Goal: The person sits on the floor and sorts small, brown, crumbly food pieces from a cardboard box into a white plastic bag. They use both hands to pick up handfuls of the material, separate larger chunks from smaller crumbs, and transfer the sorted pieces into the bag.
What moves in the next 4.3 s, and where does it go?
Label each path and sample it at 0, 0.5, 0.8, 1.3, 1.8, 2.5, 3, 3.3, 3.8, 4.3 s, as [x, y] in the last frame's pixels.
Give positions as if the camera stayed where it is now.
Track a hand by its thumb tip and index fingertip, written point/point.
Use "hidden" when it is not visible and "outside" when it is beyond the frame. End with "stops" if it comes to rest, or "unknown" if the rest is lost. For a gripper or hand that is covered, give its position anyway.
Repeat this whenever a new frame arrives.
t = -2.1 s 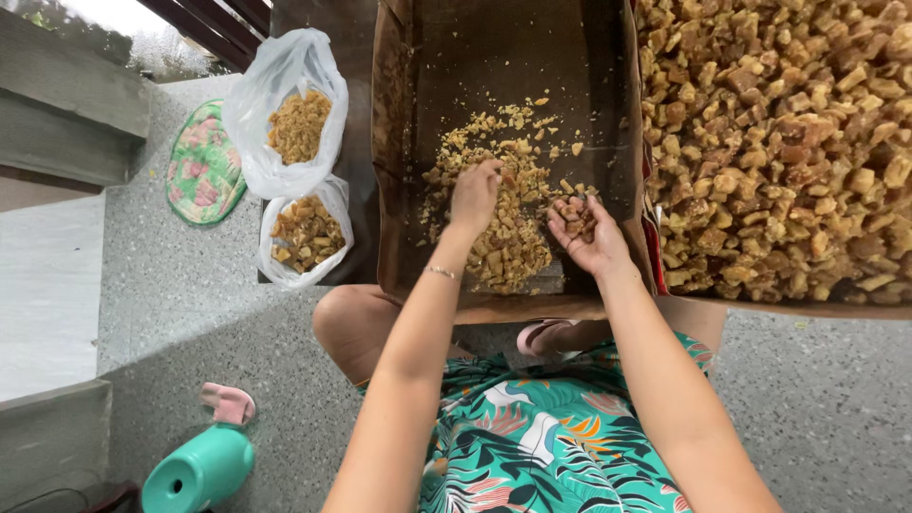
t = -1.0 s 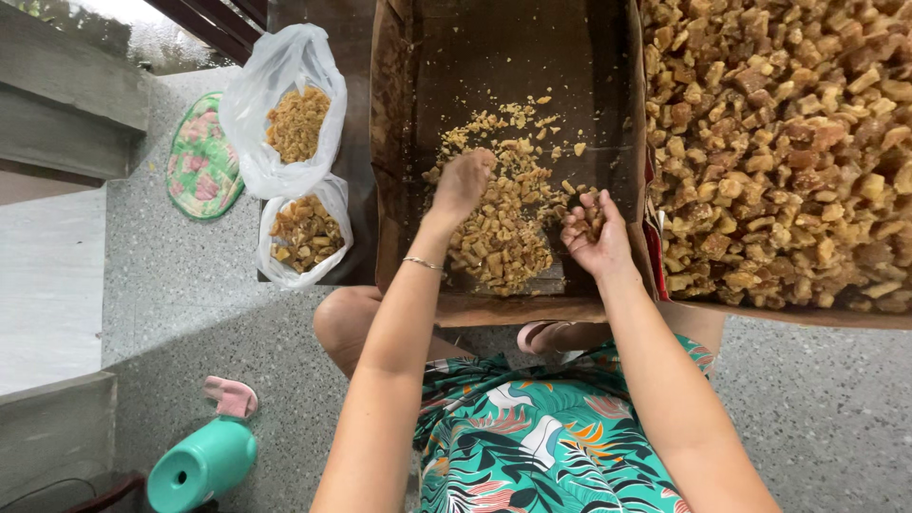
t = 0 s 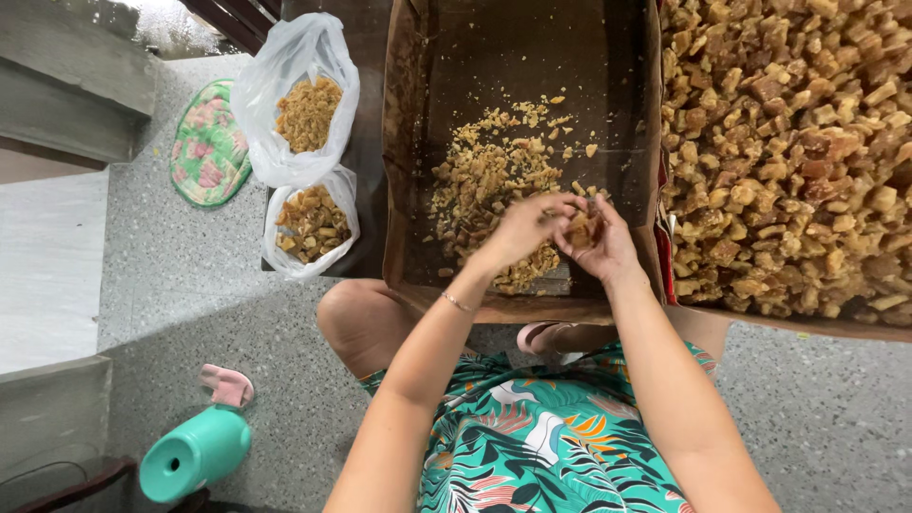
handful of golden-brown food chunks: [583, 227] [595, 225] [595, 227] [585, 219] [596, 215] [591, 216] [748, 150] hidden hidden hidden
left hand: [559, 219]/[569, 202] [486, 187]/[486, 172] [483, 175]/[488, 167] [556, 218]/[575, 211] [472, 194]/[481, 185] [566, 220]/[582, 195] [513, 224]/[513, 209] [509, 232]/[517, 221] [453, 204]/[453, 173] [456, 204]/[458, 178]
right hand: [601, 197]/[580, 204] [607, 197]/[592, 203] [616, 196]/[593, 196] [614, 189]/[579, 184] [624, 190]/[596, 185] [623, 191]/[585, 184] [814, 106]/[774, 135] unknown

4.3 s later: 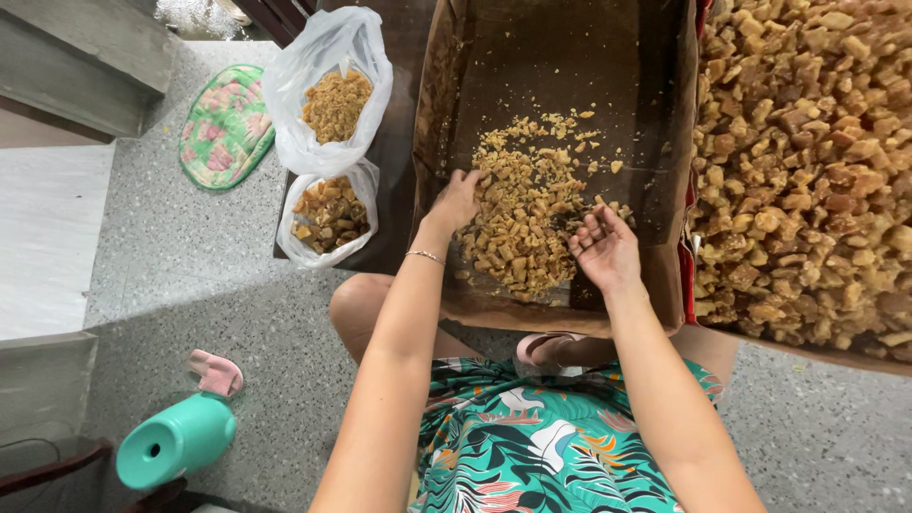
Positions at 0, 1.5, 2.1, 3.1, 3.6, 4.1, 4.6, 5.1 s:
left hand: [474, 204]/[479, 179] [463, 179]/[466, 167] [489, 205]/[495, 189] [525, 201]/[548, 179] [483, 215]/[481, 208] [500, 209]/[506, 203] [499, 201]/[505, 202] [557, 192]/[574, 171]
right hand: [610, 211]/[603, 211] [613, 204]/[596, 209] [609, 207]/[592, 212] [612, 204]/[588, 211] [630, 210]/[608, 217] stops

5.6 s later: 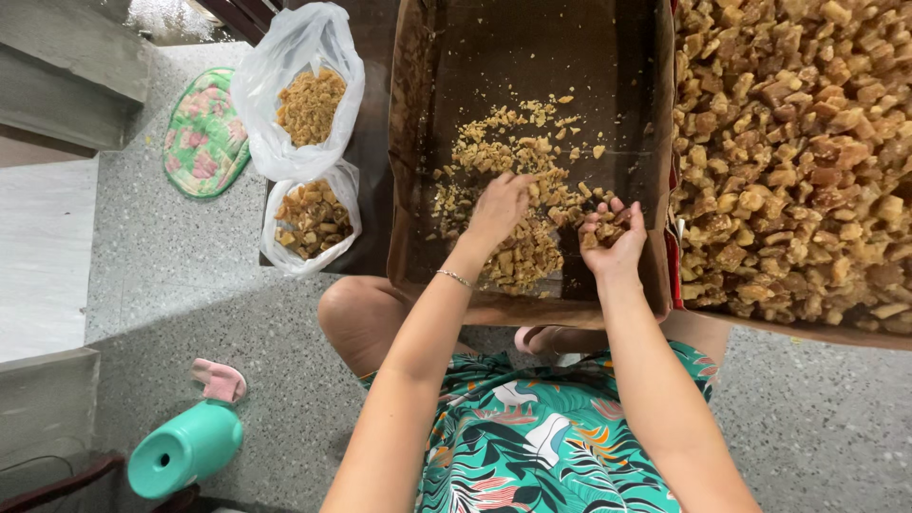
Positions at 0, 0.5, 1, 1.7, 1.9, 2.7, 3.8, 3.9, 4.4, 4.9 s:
left hand: [527, 195]/[532, 188] [547, 213]/[548, 206] [552, 199]/[549, 182] [486, 174]/[485, 155] [485, 177]/[478, 164] [505, 168]/[509, 166] [547, 156]/[547, 156] [527, 144]/[538, 135] [548, 154]/[548, 169] [483, 145]/[491, 137]
right hand: [637, 202]/[617, 201] [635, 203]/[611, 194] [625, 200]/[598, 194] outside/[901, 107] [885, 115]/[897, 99] [594, 204]/[571, 213] [592, 203]/[568, 211] [592, 203]/[568, 213] [602, 205]/[569, 203] [592, 205]/[568, 211]

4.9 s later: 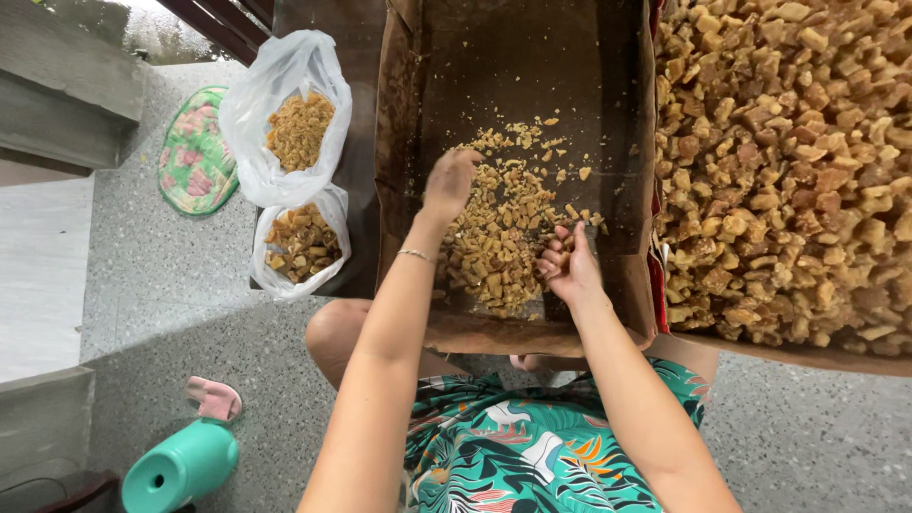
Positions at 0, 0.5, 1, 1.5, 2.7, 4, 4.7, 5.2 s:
left hand: [473, 166]/[480, 158] [481, 176]/[477, 158] [479, 188]/[484, 160] [506, 219]/[512, 209] [507, 199]/[508, 190] [501, 162]/[503, 165] [534, 158]/[538, 157] [554, 235]/[554, 240]

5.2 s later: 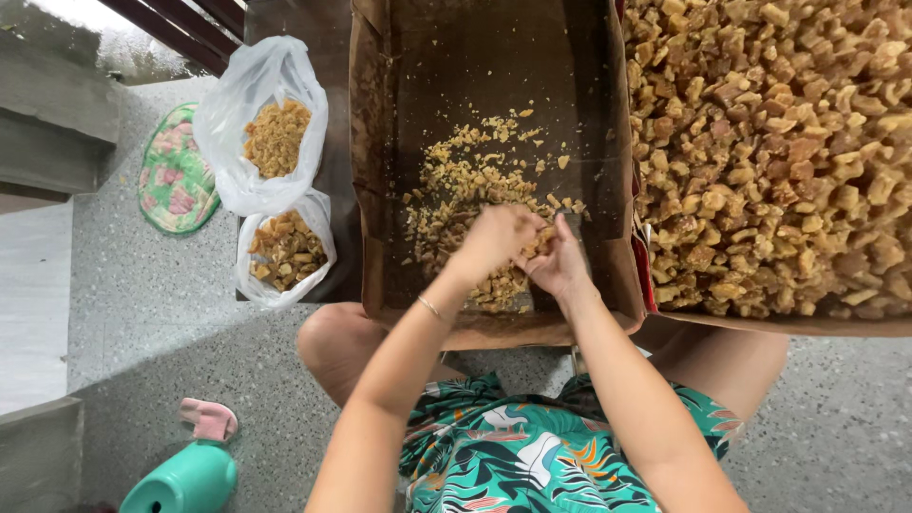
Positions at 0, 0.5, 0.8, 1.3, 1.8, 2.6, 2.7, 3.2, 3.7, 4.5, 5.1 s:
handful of golden-brown food chunks: [540, 242] [570, 243] [592, 251] [592, 248] [587, 248] [584, 245] [578, 246] [642, 246] hidden hidden hidden
left hand: [535, 225]/[535, 230] [477, 214]/[480, 196] [522, 303]/[553, 275] [463, 203]/[469, 185] [492, 235]/[504, 217] [508, 219]/[519, 212] [534, 229]/[543, 220] [482, 227]/[493, 215] [494, 257]/[503, 254] [480, 253]/[481, 251] [518, 247]/[527, 226]
right hand: [563, 216]/[531, 220] [585, 209]/[571, 226] [607, 216]/[591, 226] [607, 214]/[589, 223] [609, 216]/[587, 221] [611, 213]/[579, 213] [608, 212]/[571, 212] [673, 194]/[648, 212] unknown

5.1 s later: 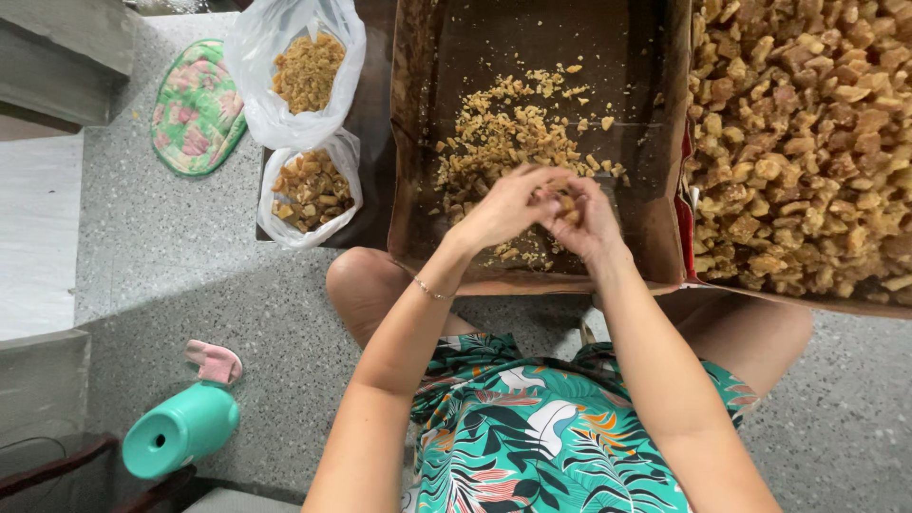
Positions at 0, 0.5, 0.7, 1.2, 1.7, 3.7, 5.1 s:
handful of golden-brown food chunks: [564, 204] [584, 200] [584, 197] [582, 198] [572, 203] hidden hidden
left hand: [550, 206]/[561, 186] [482, 230]/[488, 225] [481, 229]/[485, 221] [477, 221]/[485, 220] [484, 201]/[488, 179] [490, 253]/[500, 242] [469, 216]/[480, 200]
right hand: [573, 178]/[564, 183] [597, 177]/[581, 179] [599, 175]/[579, 174] [600, 174]/[578, 175] [594, 171]/[569, 177] [888, 68]/[908, 65] [600, 177]/[590, 183]

